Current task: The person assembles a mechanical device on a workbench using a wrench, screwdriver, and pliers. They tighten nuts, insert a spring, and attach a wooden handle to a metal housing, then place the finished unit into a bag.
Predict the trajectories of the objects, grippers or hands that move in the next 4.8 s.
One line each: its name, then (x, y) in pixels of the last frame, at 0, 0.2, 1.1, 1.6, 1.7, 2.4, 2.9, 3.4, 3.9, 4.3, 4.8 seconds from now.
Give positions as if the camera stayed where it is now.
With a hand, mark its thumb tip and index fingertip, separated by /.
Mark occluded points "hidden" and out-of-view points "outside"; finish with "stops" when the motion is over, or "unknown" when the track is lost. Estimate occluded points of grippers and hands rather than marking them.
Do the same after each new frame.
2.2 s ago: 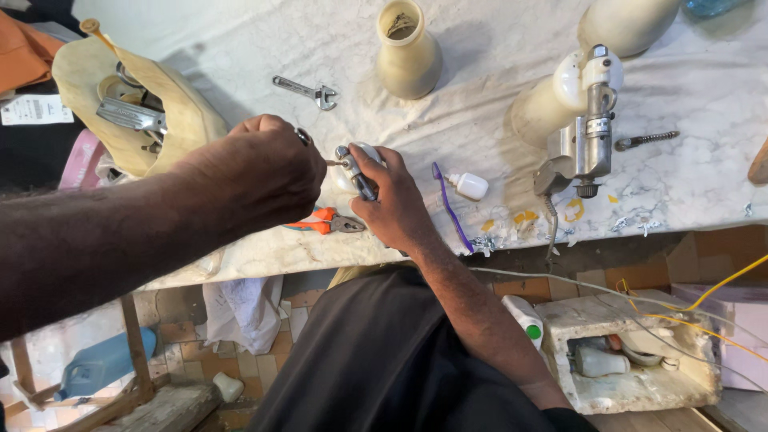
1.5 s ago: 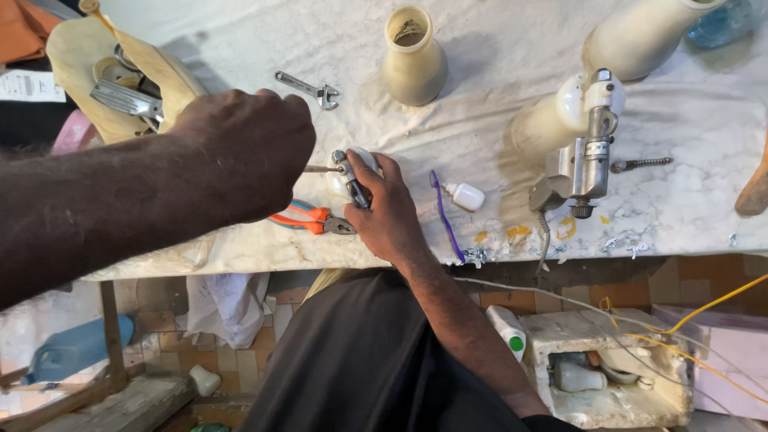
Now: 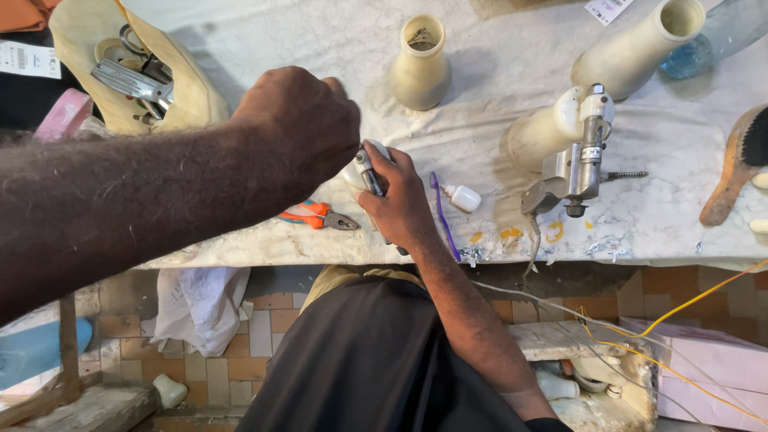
clear-handled screwdriver: (307, 192) (352, 170) (264, 154) (237, 157) (236, 142) stops
orange and blue pliers: (316, 215) (316, 215) (316, 215) (316, 215) (319, 218) (324, 222) (327, 224) (318, 219) (288, 203) (240, 171) (240, 171)
grey spray gun with white cap: (373, 181) (375, 182) (389, 180) (387, 189) (384, 187) (379, 185) (385, 182) (391, 198) (378, 208) (398, 213) (398, 224)
cream plastic bottle: (352, 175) (354, 176) (367, 178) (367, 178) (367, 178) (367, 178) (367, 178) (359, 185) (348, 188) (378, 192) (373, 203)
left hand: (298, 171)/(290, 152) (300, 176)/(285, 161) (277, 175)/(274, 159) (292, 208)/(294, 187) (301, 222)/(301, 199) (290, 247)/(289, 218) (281, 201)/(272, 177) (306, 231)/(308, 218) (284, 217)/(300, 190) (389, 226)/(399, 176) (361, 244)/(380, 177)
right hand: (362, 195)/(368, 141) (365, 194)/(371, 140) (372, 158)/(389, 162) (395, 169)/(400, 165) (396, 172)/(395, 164) (394, 178)/(392, 156) (380, 174)/(400, 145) (371, 194)/(392, 179) (350, 230)/(382, 171) (382, 222)/(404, 211) (387, 225)/(400, 207)

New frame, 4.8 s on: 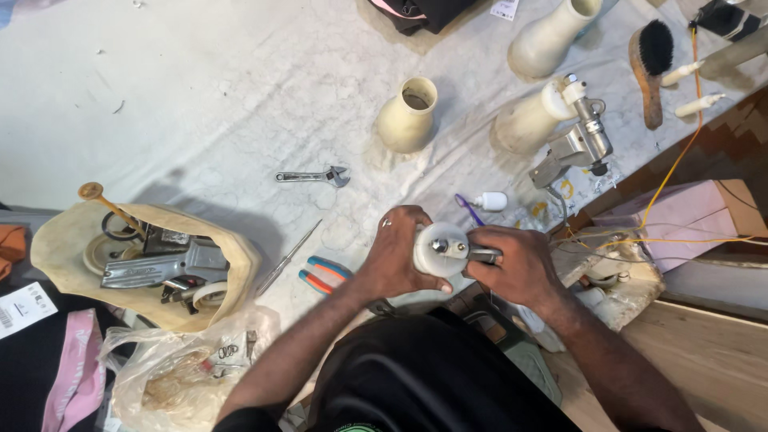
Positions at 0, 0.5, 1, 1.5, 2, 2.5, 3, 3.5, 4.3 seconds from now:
orange and blue pliers: (334, 278) (334, 278) (334, 278) (334, 278) (334, 278) (357, 298) (355, 309) (378, 295) (393, 316)
grey spray gun with white cap: (476, 253) (460, 237) (448, 230) (459, 235) (523, 213) (494, 279) (455, 289) (450, 297) (453, 299)
cream plastic bottle: (427, 248) (417, 227) (410, 220) (413, 227) (414, 190) stops
beige suction tube: hidden hidden hidden hidden (477, 161) (454, 230) (407, 263) (395, 297) (399, 319)
left hand: (444, 288)/(427, 223) (435, 259)/(421, 198) (428, 245)/(426, 196) (417, 253)/(433, 216) (408, 213)/(434, 166) (331, 290)/(346, 263) (325, 314)/(323, 303) (352, 327)/(371, 311) (386, 345)/(384, 321)
right hand: (469, 259)/(467, 239) (449, 241)/(457, 226) (441, 235)/(450, 224) (446, 244)/(454, 225) (544, 192)/(531, 178) (516, 236)/(486, 240) (454, 244)/(442, 253) (436, 260)/(430, 264) (425, 272)/(426, 273)

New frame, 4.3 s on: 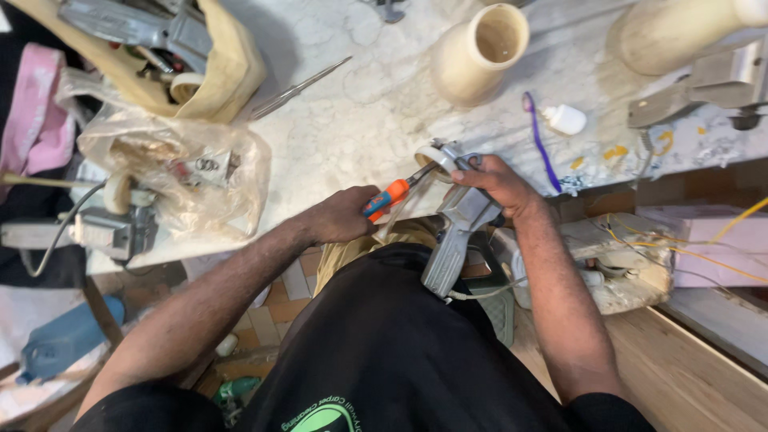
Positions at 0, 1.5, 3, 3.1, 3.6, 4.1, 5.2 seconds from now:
orange and blue pliers: (394, 193) (398, 211) (393, 220) (396, 221) (347, 125) (341, 131) (341, 131)
grey spray gun with white cap: (464, 214) (467, 212) (467, 215) (468, 216) (463, 201) (469, 193) (482, 190)
beige suction tube: (398, 210) (409, 212) (404, 213) (405, 213) (406, 179) (450, 153) (401, 169)
left hand: (375, 229)/(382, 206) (376, 255)/(403, 243) (369, 252)/(408, 243) (365, 257)/(406, 246) (376, 175)/(366, 138) (445, 159)/(431, 154) (456, 154)/(445, 154)
right hand: (449, 172)/(448, 175) (463, 159)/(450, 172) (450, 153)/(438, 173) (451, 153)/(440, 173) (471, 140)/(457, 162) (484, 133)/(465, 143) (499, 133)/(474, 131)

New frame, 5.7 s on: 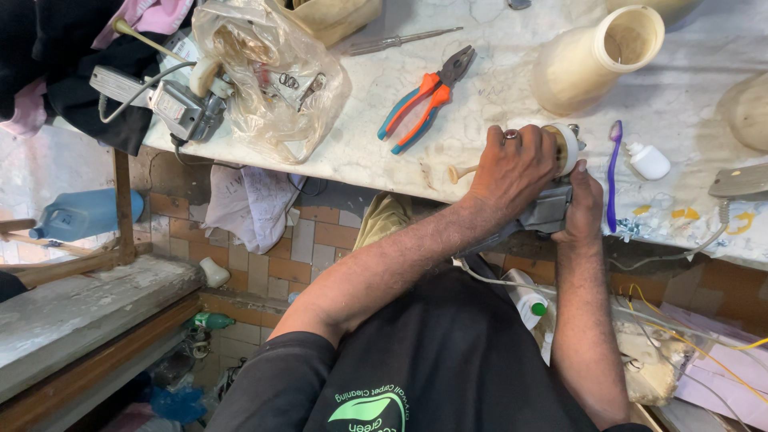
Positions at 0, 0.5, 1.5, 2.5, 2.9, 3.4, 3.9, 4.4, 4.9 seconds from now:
grey spray gun with white cap: (544, 209) (544, 209) (544, 212) (541, 210) (540, 208) (541, 209) (540, 212) (570, 198) (578, 181)
beige suction tube: (468, 170) (469, 159) (465, 168) (462, 174) (460, 160) (458, 163) (442, 179) (504, 101) (498, 103)
left hand: (537, 157)/(529, 145) (542, 156)/(536, 151) (536, 165)/(527, 165) (535, 161)/(527, 154) (532, 157)/(526, 151) (527, 160)/(521, 156) (506, 161)/(500, 163) (502, 114)/(496, 98) (491, 141)/(487, 112)
right hand: (587, 153)/(551, 145) (584, 150)/(549, 145) (584, 155)/(549, 150) (582, 153)/(549, 150) (581, 152)/(548, 151) (581, 150)/(546, 151) (588, 150)/(547, 150) (591, 128)/(573, 146) (566, 121)/(588, 134)

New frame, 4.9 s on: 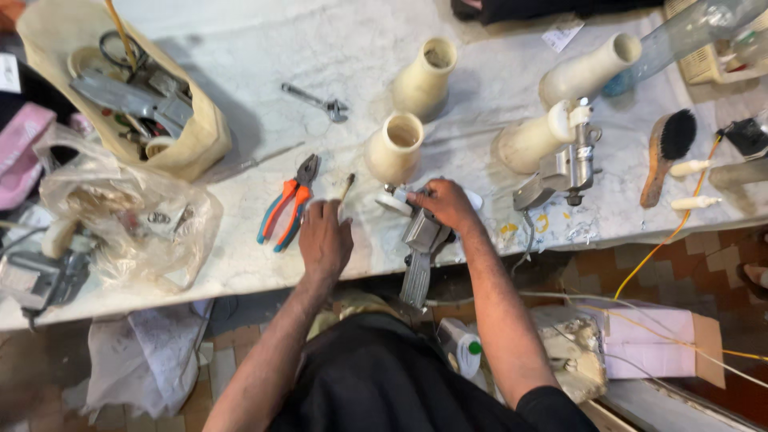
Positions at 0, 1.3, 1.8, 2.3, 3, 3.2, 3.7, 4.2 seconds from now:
grey spray gun with white cap: (422, 232) (433, 211) (428, 216) stops
beige suction tube: (344, 192) (331, 207) stops
grey spray gun with cream cap and tube: (38, 276) (38, 276) (38, 276) (53, 271) (87, 271) (87, 275) (142, 281) (240, 262)
left hand: (352, 221)/(340, 200) (348, 283)/(351, 255) outside (8, 304)/(24, 262) (51, 280)/(62, 262) (60, 285)/(62, 271) (111, 296)/(99, 268) (196, 285)/(196, 252)
right hand: (397, 192)/(418, 196) (457, 183)/(476, 170) (338, 223)/(349, 202) (232, 247)/(238, 235) (293, 209)/(239, 204) (291, 208)/(238, 204) (168, 284)/(177, 223) (239, 266)/(251, 227)

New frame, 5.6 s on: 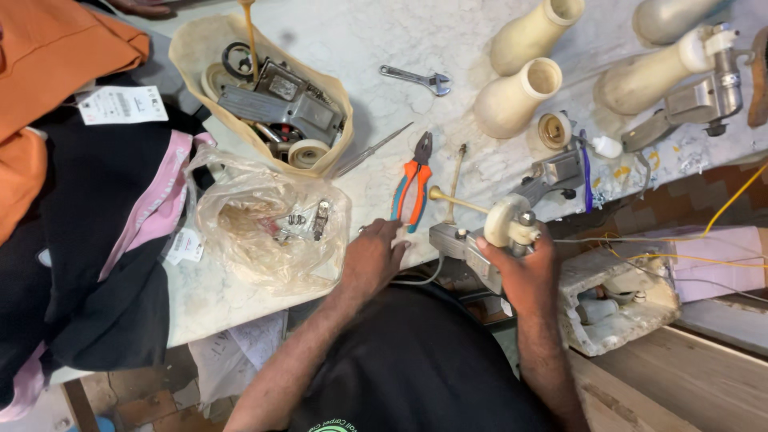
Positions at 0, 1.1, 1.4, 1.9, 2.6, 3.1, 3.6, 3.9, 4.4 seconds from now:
grey spray gun with cream cap and tube: (486, 254) (465, 242) (461, 242) (448, 240) (451, 229) (450, 227) (449, 226) (438, 223) (424, 227)
grey spray gun body with tan tube: (286, 113) (286, 113) (286, 113) (286, 113) (305, 118) (279, 87) (279, 116) (283, 121) (281, 101)
left hand: (408, 247)/(400, 224) (307, 283)/(300, 267) (320, 290)/(304, 281) (263, 188)/(257, 172) (260, 111)/(256, 105) (232, 82)/(245, 54) (231, 101)/(232, 90) (236, 103)/(235, 101) (248, 101)/(240, 65)
right hand: (481, 243)/(507, 224) (464, 233)/(470, 196) (463, 237)/(467, 194) (444, 232)/(454, 194) (443, 222)/(446, 184) (444, 222)/(446, 184) (446, 219)/(446, 183) (427, 217)/(436, 179) (407, 224)/(434, 181)

